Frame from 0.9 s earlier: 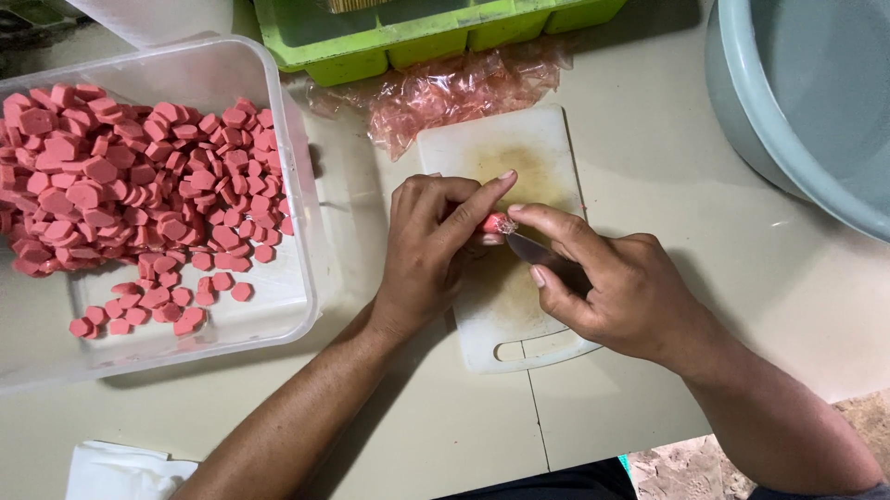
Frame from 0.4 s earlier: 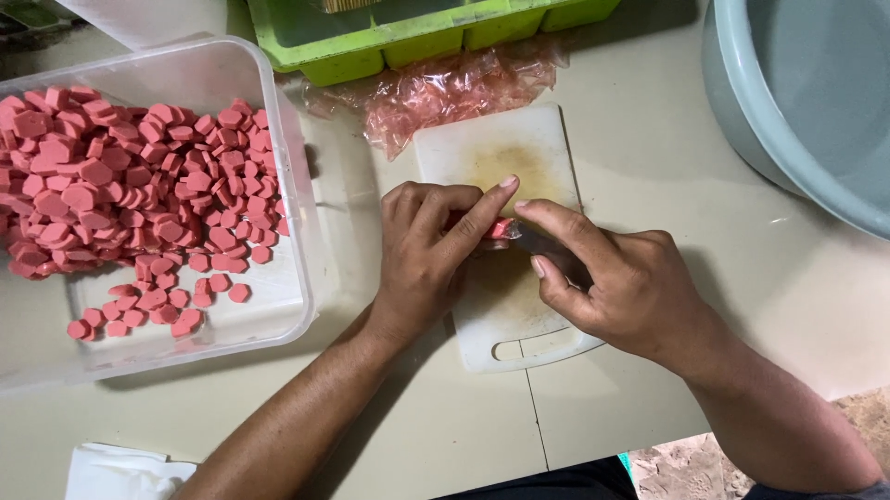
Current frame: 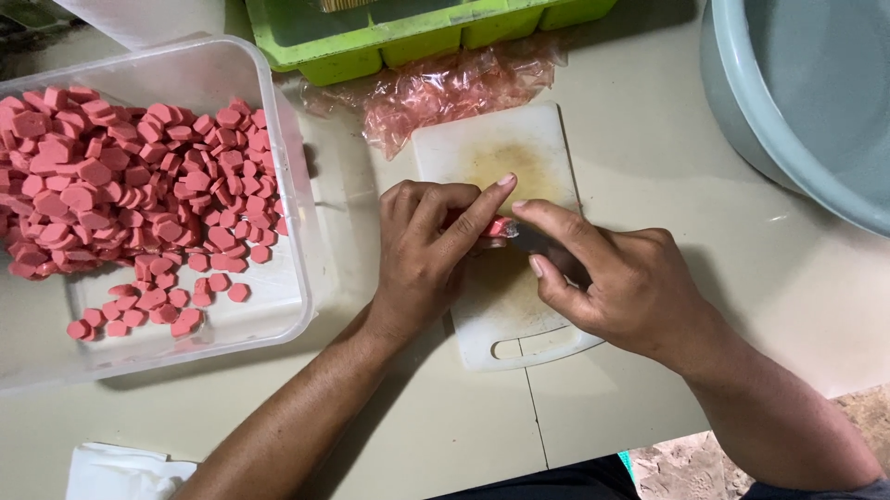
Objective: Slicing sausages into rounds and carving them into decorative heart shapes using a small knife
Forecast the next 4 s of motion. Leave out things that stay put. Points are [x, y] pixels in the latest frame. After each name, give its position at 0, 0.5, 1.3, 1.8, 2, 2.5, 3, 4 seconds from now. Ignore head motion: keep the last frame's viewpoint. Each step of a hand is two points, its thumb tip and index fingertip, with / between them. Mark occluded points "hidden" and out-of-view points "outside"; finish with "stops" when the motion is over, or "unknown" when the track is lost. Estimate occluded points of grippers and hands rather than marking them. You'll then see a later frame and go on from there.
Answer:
left hand: [498, 211]/[503, 181] [495, 212]/[496, 175] [501, 219]/[505, 183] [494, 213]/[497, 210] [490, 213]/[498, 208] [484, 214]/[495, 215] [482, 210]/[492, 217] [493, 228]/[496, 197]

